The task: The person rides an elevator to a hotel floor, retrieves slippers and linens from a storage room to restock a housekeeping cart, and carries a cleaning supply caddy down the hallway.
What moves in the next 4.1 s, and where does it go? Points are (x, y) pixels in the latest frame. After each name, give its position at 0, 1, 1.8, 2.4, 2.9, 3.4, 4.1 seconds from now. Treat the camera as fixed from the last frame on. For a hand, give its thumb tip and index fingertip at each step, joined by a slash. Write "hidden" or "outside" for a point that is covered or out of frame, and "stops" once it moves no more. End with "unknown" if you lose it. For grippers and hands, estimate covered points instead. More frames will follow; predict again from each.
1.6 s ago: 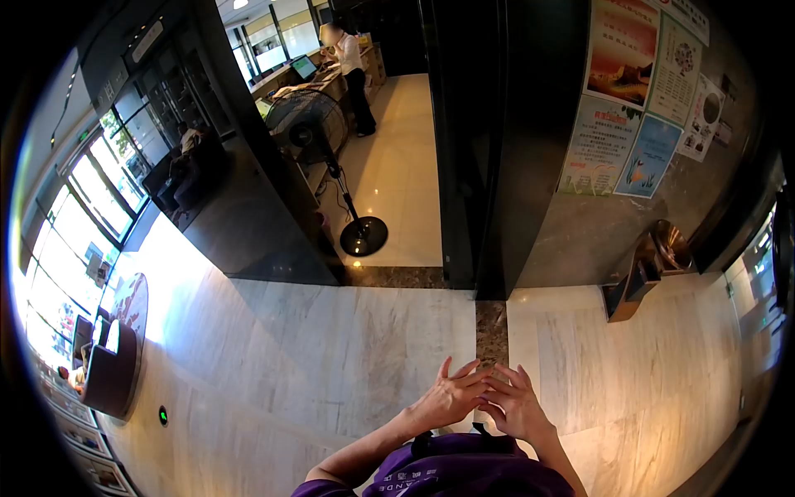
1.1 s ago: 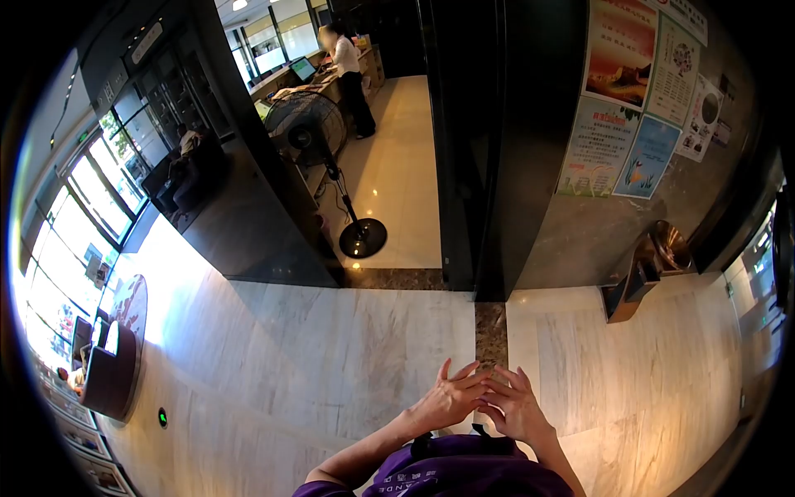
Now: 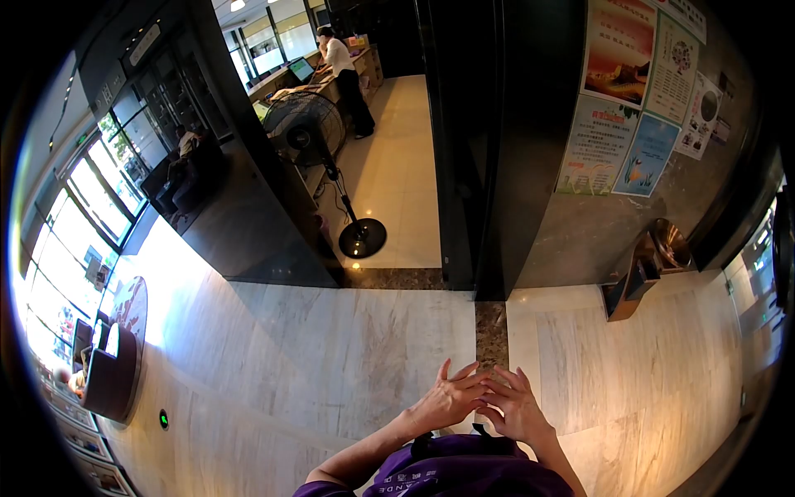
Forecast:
left hand: (478, 405)/(486, 391) (477, 406)/(485, 391) (475, 408)/(484, 393) (473, 408)/(483, 393) (475, 407)/(479, 396) (520, 434)/(528, 423) (638, 462)/(646, 456)

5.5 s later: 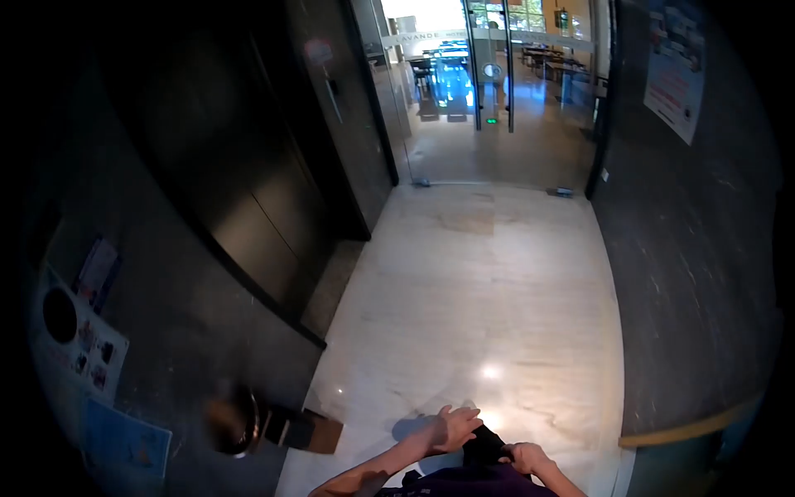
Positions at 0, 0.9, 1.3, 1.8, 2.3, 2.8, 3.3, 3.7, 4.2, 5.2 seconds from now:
white key card: hidden hidden hidden hidden hidden hidden hidden hidden (302, 170) (219, 212)
left hand: (471, 437)/(477, 423) (383, 187)/(385, 181) (355, 168)/(352, 167) (350, 149)/(348, 149) (345, 160)/(342, 160) (339, 176)/(335, 179) (334, 188)/(329, 191) (324, 188)/(318, 191) (329, 191)/(324, 195) (256, 209)/(252, 210)
right hand: (501, 462)/(505, 450) (370, 154)/(371, 142) (344, 125)/(349, 117) (342, 129)/(346, 122) (392, 164)/(395, 165) (352, 174)/(355, 176) (349, 179)/(351, 181) (325, 181)/(327, 184) (302, 171)/(302, 173) (220, 208)/(221, 212)

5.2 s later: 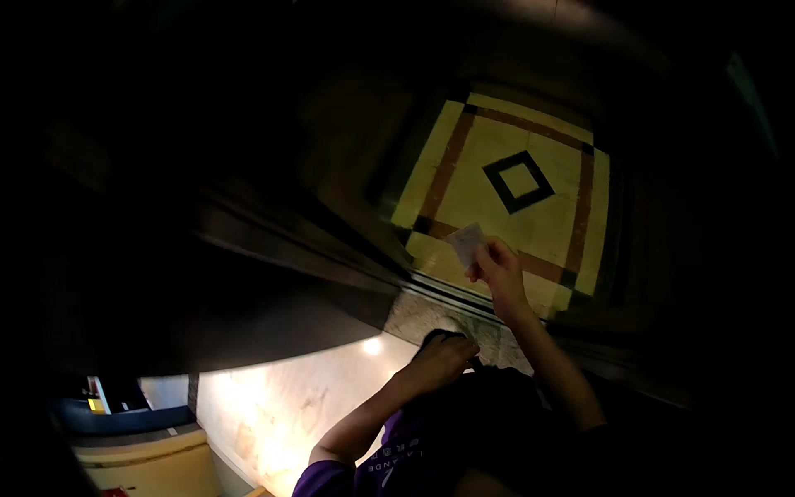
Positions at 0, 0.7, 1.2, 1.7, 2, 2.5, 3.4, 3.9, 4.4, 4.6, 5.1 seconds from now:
white key card: (467, 245) (296, 119) (290, 123) (244, 56) (273, 81) (320, 146) hidden hidden hidden hidden hidden
left hand: (468, 365)/(477, 348) (390, 170)/(378, 164) (422, 131)/(407, 138) (468, 114)/(459, 128) (445, 84)/(436, 95) (453, 68)/(446, 81) (523, 83)/(512, 91) (529, 78)/(520, 85) (547, 77)/(538, 82) (547, 74)/(538, 79) (569, 68)/(561, 73)
right hand: (480, 246)/(473, 246) (302, 117)/(301, 122) (293, 120)/(296, 124) (240, 53)/(239, 50) (280, 79)/(281, 78) (317, 142)/(314, 140) (483, 58)/(482, 71) (486, 63)/(488, 74) (500, 69)/(499, 73) (504, 69)/(501, 75) (513, 76)/(510, 79)

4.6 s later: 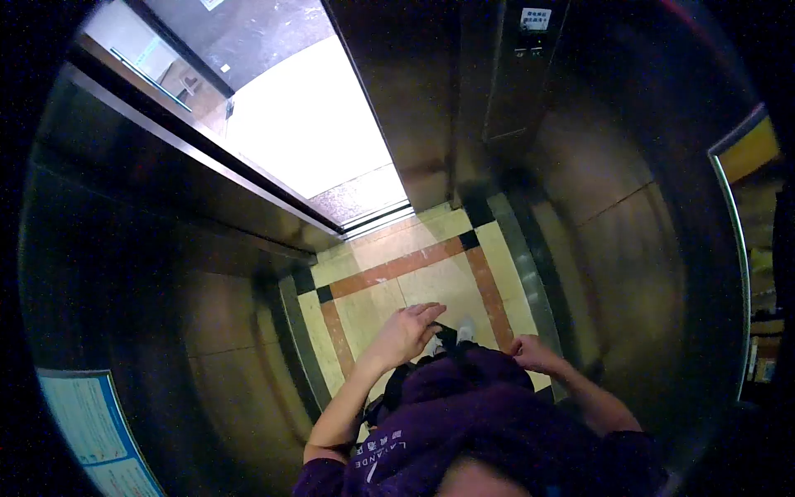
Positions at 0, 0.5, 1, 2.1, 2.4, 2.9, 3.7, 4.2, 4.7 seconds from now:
left hand: (437, 330)/(442, 308) (408, 346)/(413, 324) (356, 332)/(319, 277) (355, 332)/(323, 280) (330, 306)/(294, 278) (332, 347)/(320, 319) (334, 319)/(350, 315) (322, 290)/(320, 271) (344, 277)/(290, 246)
right hand: (508, 360)/(506, 353) (492, 362)/(494, 360) (389, 324)/(392, 259) (357, 330)/(372, 270) (390, 304)/(389, 260) (418, 302)/(416, 284) (395, 314)/(403, 320) (417, 311)/(421, 244) (394, 287)/(419, 220)

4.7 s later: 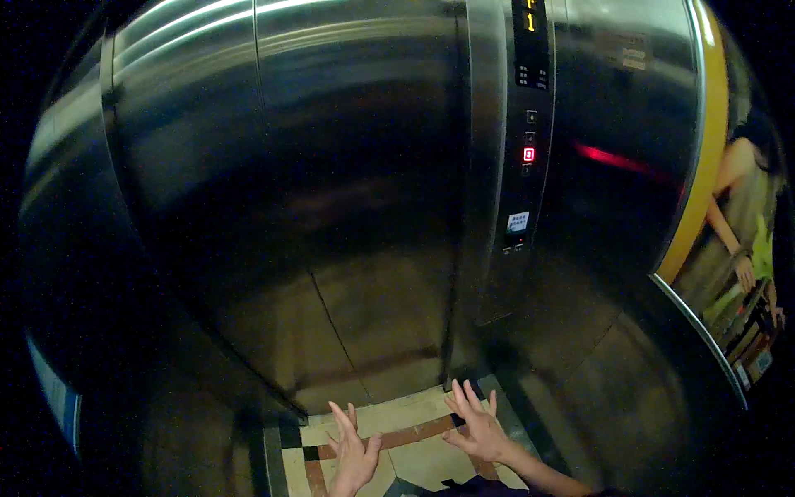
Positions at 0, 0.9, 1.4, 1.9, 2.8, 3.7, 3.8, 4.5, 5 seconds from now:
left hand: (388, 434)/(331, 405) (299, 444)/(381, 415) (329, 448)/(328, 386) (343, 442)/(335, 396) outside (409, 421)/(423, 369) (405, 440)/(415, 383) (378, 443)/(380, 395) (369, 443)/(377, 397)
right hand: (437, 439)/(454, 386) (500, 435)/(450, 419) (488, 425)/(471, 373) (464, 435)/(457, 381) (454, 435)/(442, 404) (439, 443)/(433, 398) (440, 442)/(433, 396) (427, 438)/(421, 398) (427, 439)/(422, 400)

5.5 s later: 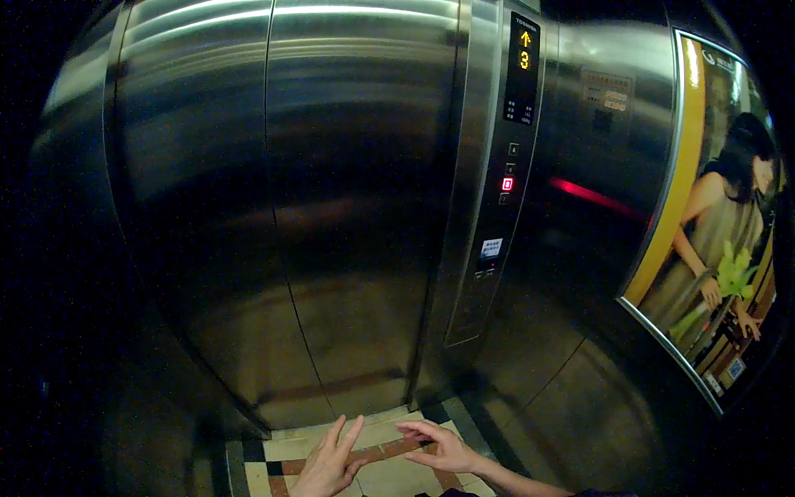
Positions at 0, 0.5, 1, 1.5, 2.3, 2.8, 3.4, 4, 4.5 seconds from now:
right hand: (407, 457)/(400, 423) (407, 454)/(400, 424) (406, 454)/(397, 428) (409, 453)/(400, 432) (417, 435)/(412, 422) (399, 472)/(383, 443) (410, 471)/(397, 449) (402, 471)/(398, 454) (409, 468)/(397, 445)

